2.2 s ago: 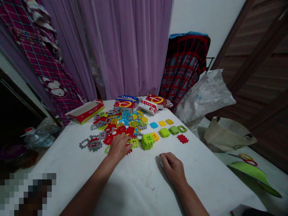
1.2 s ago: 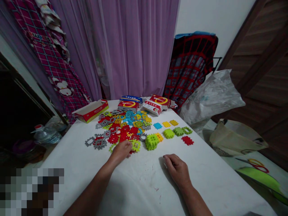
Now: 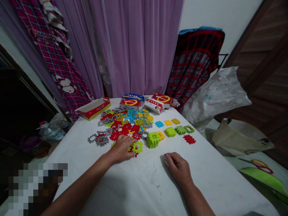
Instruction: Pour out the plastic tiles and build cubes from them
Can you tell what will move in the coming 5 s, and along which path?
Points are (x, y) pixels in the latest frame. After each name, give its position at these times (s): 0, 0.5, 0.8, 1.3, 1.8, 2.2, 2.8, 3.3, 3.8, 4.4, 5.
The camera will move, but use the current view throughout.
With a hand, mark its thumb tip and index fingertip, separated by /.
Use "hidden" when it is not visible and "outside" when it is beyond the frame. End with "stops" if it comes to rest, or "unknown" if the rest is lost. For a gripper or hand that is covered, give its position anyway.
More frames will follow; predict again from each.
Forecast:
red window tile: hidden hidden hidden hidden hidden hidden hidden hidden (126, 126) (129, 131) (139, 142)
lime green frame tile: (137, 147) hidden hidden hidden (129, 148) stops
left hand: (135, 153)/(138, 142) (151, 140)/(148, 131) (152, 140)/(149, 132) (148, 141)/(145, 132) (140, 125)/(139, 122) (128, 123)/(129, 122) (119, 129)/(121, 126) (124, 127)/(124, 128) (126, 129)/(127, 127) (129, 129)/(127, 129) (138, 144)/(134, 144)
right hand: (166, 154)/(164, 157) (167, 154)/(165, 157) (168, 154)/(165, 157) (170, 151)/(167, 154) (174, 142)/(171, 144) (173, 143)/(171, 145) stops

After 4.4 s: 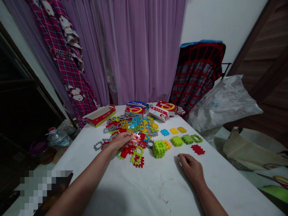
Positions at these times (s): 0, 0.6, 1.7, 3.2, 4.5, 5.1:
red window tile: (135, 139) (145, 152) (178, 157) (182, 152) (182, 152) hidden
red window tile: hidden hidden hidden (130, 149) (152, 163) (183, 152)
left hand: (135, 137)/(133, 137) (144, 153)/(140, 153) (178, 161)/(175, 162) (125, 154)/(127, 148) (152, 158)/(152, 156) (144, 155)/(145, 152)
right hand: (180, 155)/(178, 157) (181, 156)/(179, 157) (181, 163)/(183, 158) (188, 156)/(189, 152) (159, 173)/(158, 162) (186, 158)/(189, 158)

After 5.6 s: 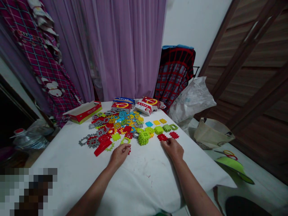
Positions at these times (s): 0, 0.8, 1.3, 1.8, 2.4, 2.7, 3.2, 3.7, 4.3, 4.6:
lime green square tile: (158, 130) (157, 128) (153, 130) (149, 131) (142, 140) (142, 141) (143, 141) (143, 143) (142, 140) (142, 139)
left hand: (128, 148)/(131, 146) (124, 150)/(127, 148) (124, 151)/(127, 148) (133, 136)/(135, 135) (136, 138)/(135, 140) (137, 140)/(136, 142) (139, 141)/(137, 142) (141, 141)/(138, 144) (139, 139)/(137, 141) (139, 139)/(137, 141)
right hand: (163, 141)/(166, 143) (154, 133)/(154, 131) (152, 128)/(153, 129) (152, 129)/(152, 134) (145, 135)/(147, 142) (144, 136)/(144, 140) (146, 137)/(144, 138) (145, 138)/(145, 140) (142, 146)/(146, 139) (143, 147)/(146, 142)

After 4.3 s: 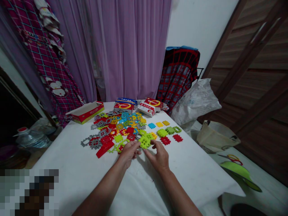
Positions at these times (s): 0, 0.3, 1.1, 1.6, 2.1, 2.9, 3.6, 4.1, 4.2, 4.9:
red window tile: hidden hidden hidden (123, 151) (123, 151) (123, 151) (123, 151) (123, 149) (122, 149) (135, 154)
lime green square tile: (145, 142) (145, 142) (149, 137) (148, 136) (145, 135) stops
lime green frame tile: hidden hidden hidden (121, 148) (121, 148) (121, 148) (121, 148) (119, 146) (118, 146) (128, 149)
lime green frame tile: (126, 143) (126, 143) (126, 143) (126, 143) (126, 143) (126, 143) (126, 143) (126, 143) (126, 143) (119, 146)
left hand: (142, 141)/(140, 143) (142, 141)/(141, 144) (129, 143)/(128, 143) unknown
right hand: (145, 148)/(150, 142) (146, 149)/(150, 145) (149, 140)/(154, 141) (155, 138)/(152, 134) (157, 141)/(154, 137) (149, 148)/(147, 149) (149, 146)/(147, 146) (127, 154)/(125, 150) (125, 155)/(123, 151) (142, 151)/(141, 156)

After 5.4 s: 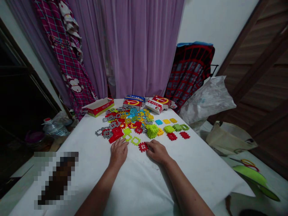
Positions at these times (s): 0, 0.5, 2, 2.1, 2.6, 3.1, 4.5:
red window tile: (143, 147) (143, 147) (172, 135) (172, 135) (171, 138) stops
red window tile: hidden hidden hidden hidden hidden (138, 130) (149, 141)
left hand: (125, 146)/(129, 143) (124, 146)/(127, 142) (124, 145)/(126, 143) (124, 145)/(126, 142) (124, 145)/(126, 142) (129, 141)/(132, 137) (146, 140)/(145, 145)
right hand: (149, 151)/(145, 143) (149, 152)/(147, 147) (170, 138)/(177, 139) (171, 138)/(177, 139) (171, 142)/(177, 142) (173, 140)/(177, 140) (160, 146)/(159, 142)

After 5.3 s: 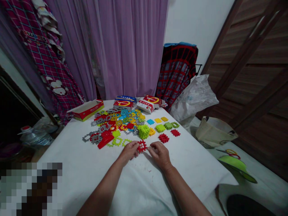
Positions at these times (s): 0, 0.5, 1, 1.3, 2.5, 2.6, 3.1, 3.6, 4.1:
red window tile: (142, 146) (142, 150) (164, 137) stops
red window tile: hidden hidden hidden hidden (107, 135) (107, 135) (109, 132) (137, 145) (140, 146)
left hand: (141, 143)/(141, 146) (141, 144)/(142, 145) (136, 142)/(137, 141) (130, 141)/(131, 139) (105, 138)/(106, 136) (106, 140)/(106, 138) (108, 134)/(108, 134) (135, 147)/(133, 147) (138, 148)/(137, 143)
right hand: (148, 149)/(148, 148) (147, 153)/(146, 148) (164, 140)/(168, 140) (164, 141)/(168, 140) (167, 142)/(167, 140) (166, 142)/(167, 140) (165, 142)/(165, 140) (145, 149)/(144, 143) (144, 152)/(142, 150)

